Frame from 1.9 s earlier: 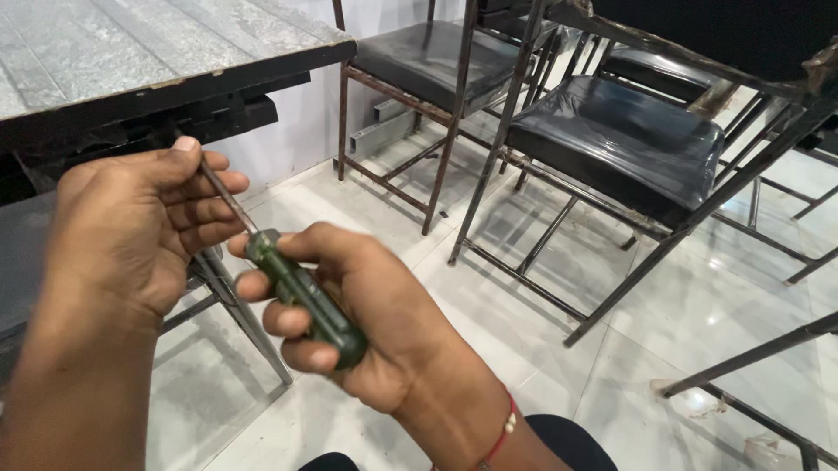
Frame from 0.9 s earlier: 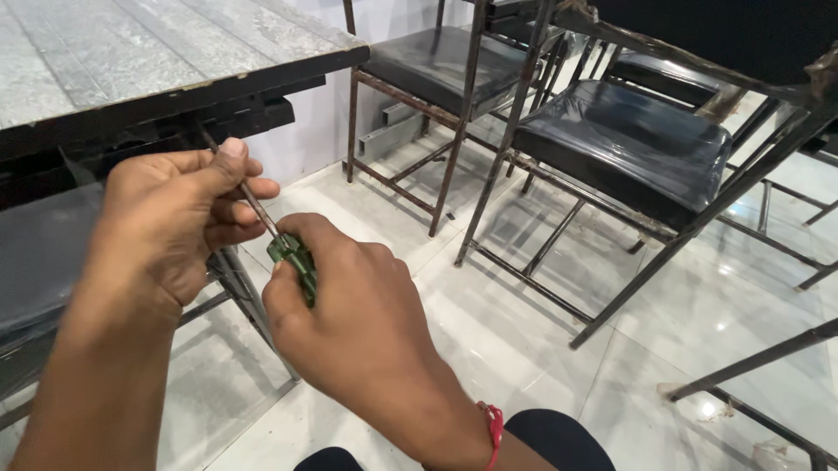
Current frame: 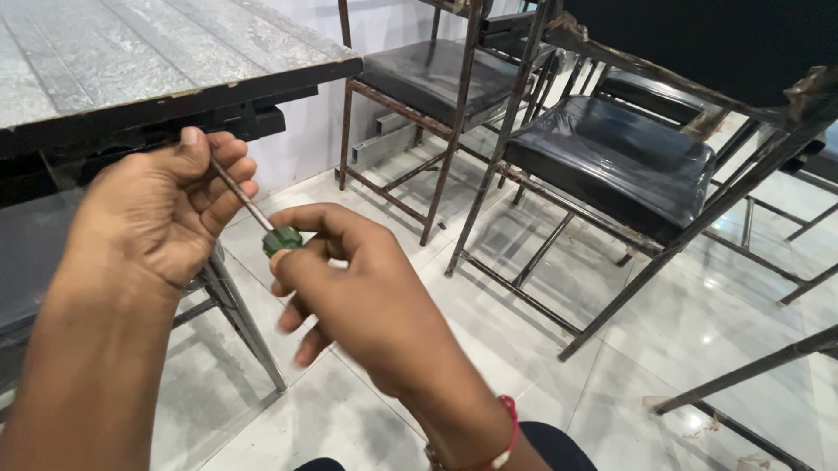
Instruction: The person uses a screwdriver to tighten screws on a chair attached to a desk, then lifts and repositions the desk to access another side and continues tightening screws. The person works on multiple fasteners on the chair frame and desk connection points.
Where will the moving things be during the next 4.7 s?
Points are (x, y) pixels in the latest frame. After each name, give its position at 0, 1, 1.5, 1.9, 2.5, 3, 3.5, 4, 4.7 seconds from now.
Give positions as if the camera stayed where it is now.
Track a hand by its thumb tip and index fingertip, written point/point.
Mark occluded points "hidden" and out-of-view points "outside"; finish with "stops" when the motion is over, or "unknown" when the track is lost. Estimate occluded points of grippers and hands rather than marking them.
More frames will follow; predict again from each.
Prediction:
green-handled screwdriver: (279, 239) (271, 237) (273, 253) (282, 259) (267, 272) (321, 249) (313, 246) (314, 243) (305, 229)
left hand: (197, 122)/(223, 142) (189, 126)/(213, 126) (196, 132)/(221, 123) (193, 142)/(215, 127) (193, 144)/(210, 125) (216, 131)/(255, 144) (213, 126)/(249, 142) (222, 126)/(248, 150) (223, 121)/(236, 142)
right hand: (289, 256)/(271, 230) (286, 241)/(241, 239) (286, 253)/(240, 265) (263, 277)/(278, 241) (251, 302)/(271, 263) (317, 267)/(313, 239) (309, 262)/(302, 238) (316, 247)/(301, 243) (347, 221)/(291, 226)

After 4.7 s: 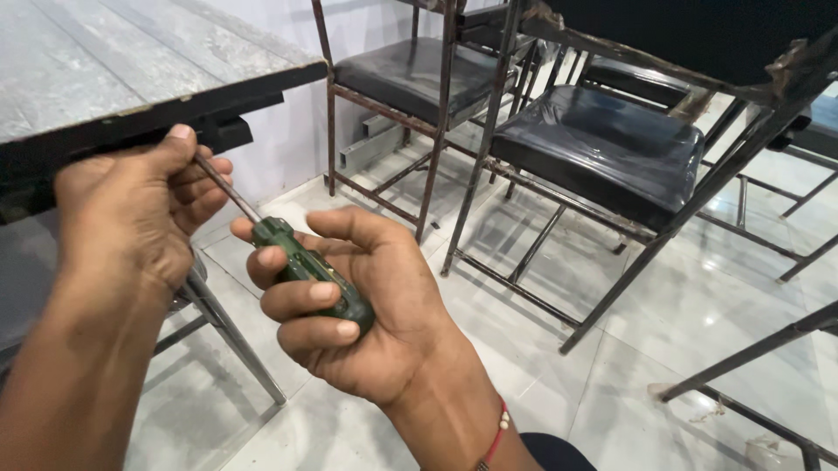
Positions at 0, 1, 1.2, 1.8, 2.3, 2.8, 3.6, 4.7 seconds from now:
green-handled screwdriver: (270, 232) (259, 230) (258, 239) (244, 263) (252, 238) (266, 243) (276, 228) (282, 248)
left hand: (180, 126)/(195, 147) (174, 126)/(198, 140) (185, 127)/(206, 143) (180, 137)/(206, 144) (181, 138)/(201, 137) (215, 153)/(232, 154) (216, 153)/(234, 158) (215, 172)/(237, 151)
right hand: (306, 220)/(246, 228) (273, 229)/(244, 230) (253, 264)/(251, 223) (236, 306)/(231, 249) (262, 235)/(202, 240) (258, 261)/(245, 242) (299, 236)/(278, 228) (290, 275)/(273, 220)

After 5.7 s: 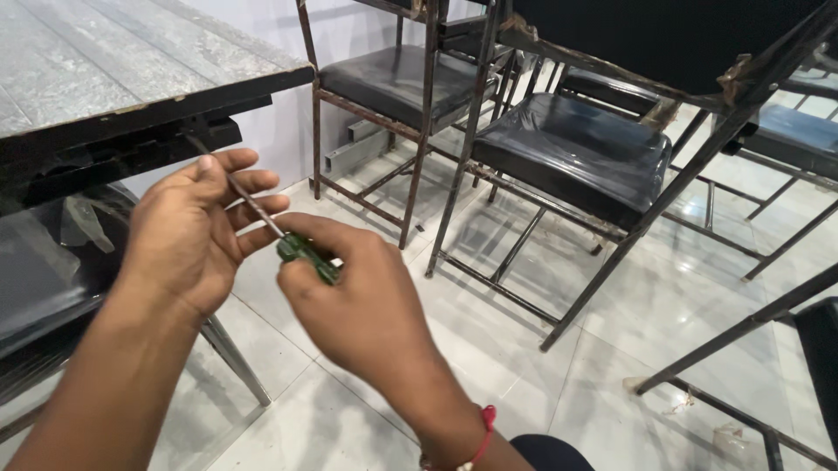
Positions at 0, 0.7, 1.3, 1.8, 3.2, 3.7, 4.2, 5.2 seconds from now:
green-handled screwdriver: (288, 245) (284, 249) (276, 244) (290, 248) (285, 242) (282, 255) (254, 269) (285, 206)
left hand: (205, 151)/(249, 158) (214, 150)/(254, 156) (214, 147)/(222, 162) (226, 152)/(232, 177) (252, 203)/(265, 193) (240, 216)/(253, 203) (252, 200)/(197, 229) (274, 173)/(280, 157)
right hand: (298, 267)/(282, 223) (288, 275)/(273, 223) (306, 227)/(261, 233) (301, 265)/(294, 227) (311, 229)/(272, 241) (266, 272)/(281, 242) (211, 265)/(281, 242) (302, 240)/(304, 219)

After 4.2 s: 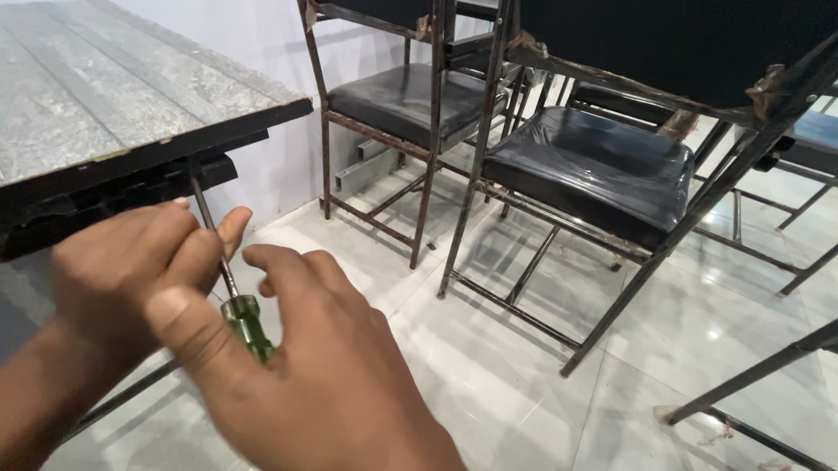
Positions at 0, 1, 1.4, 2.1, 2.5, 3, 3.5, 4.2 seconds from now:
green-handled screwdriver: (240, 309) (267, 245) (279, 238) (275, 256) (264, 272) (279, 284) (268, 283) (255, 312)
left hand: (240, 234)/(182, 266) (259, 208)/(264, 192) (261, 210)/(260, 193) (257, 240)/(257, 208) (239, 244)/(249, 216) (245, 233)/(256, 213) (255, 233)/(250, 209) (197, 249)/(219, 223)
right hand: (184, 315)/(269, 278) (280, 285)/(286, 259) (288, 284)/(293, 223) (289, 296)/(312, 274) (288, 290)/(281, 277) (287, 316)/(283, 282) (300, 278)/(242, 295) (245, 330)/(249, 308)

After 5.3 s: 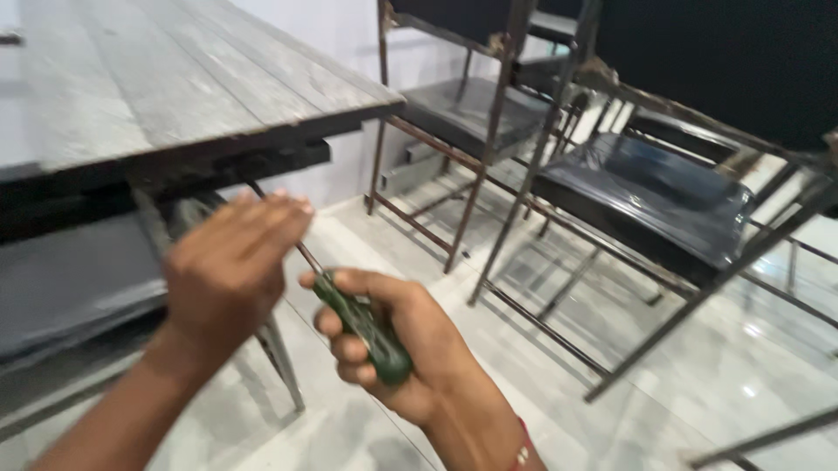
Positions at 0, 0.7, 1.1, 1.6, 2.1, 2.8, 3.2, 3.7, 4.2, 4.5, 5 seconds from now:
green-handled screwdriver: (327, 283) (299, 278) (320, 290) (293, 284) (300, 292) (302, 293) (316, 291) (311, 287) (303, 287) (322, 287) (306, 295)
left hand: (271, 223)/(302, 212) (273, 257)/(289, 212) (290, 227)/(285, 223) (269, 234)/(269, 219) (269, 236)/(293, 222) (268, 219)/(284, 221) (290, 218)/(292, 222) (299, 221)/(277, 218) (303, 215)/(260, 222) (281, 228)/(295, 217) (276, 223)/(282, 222)
right hand: (346, 277)/(308, 286) (326, 270)/(281, 285) (319, 308)/(305, 296) (312, 285)/(263, 292) (296, 300)/(282, 299) (308, 287)/(292, 319) (306, 300)/(295, 310) (318, 305)/(303, 281) (317, 302)/(298, 289) (318, 304)/(318, 269) (317, 299)/(290, 296)

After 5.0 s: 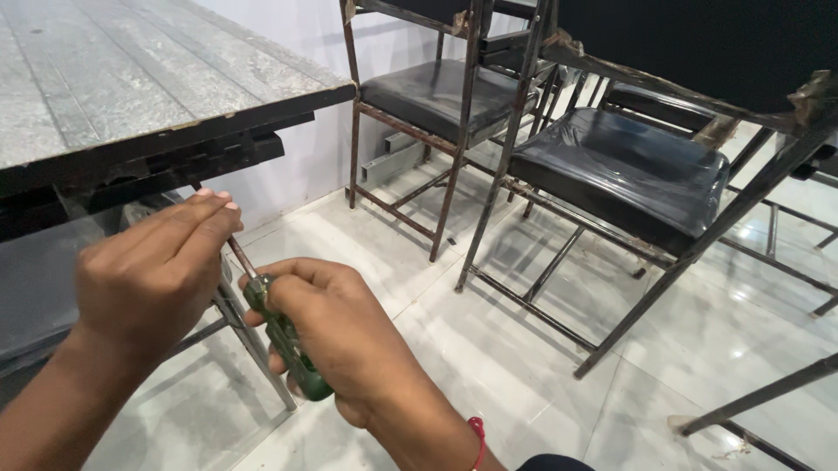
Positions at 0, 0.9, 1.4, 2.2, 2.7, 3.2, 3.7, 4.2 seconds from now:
green-handled screwdriver: (259, 288) (282, 294) (297, 268) (264, 273) (285, 284) (276, 277) (270, 272) (279, 284)
left hand: (222, 215)/(229, 213) (249, 211)/(259, 214) (243, 218)/(287, 202) (238, 224)/(258, 215) (240, 236)/(271, 220) (246, 230)/(260, 217) (240, 218)/(248, 218) (254, 225)/(248, 225)
right hand: (269, 292)/(243, 291) (285, 309)/(286, 290) (324, 265)/(277, 263) (285, 275)/(254, 278) (281, 300)/(280, 272) (275, 268)/(228, 280) (289, 263)/(237, 280) (268, 298)/(267, 277)

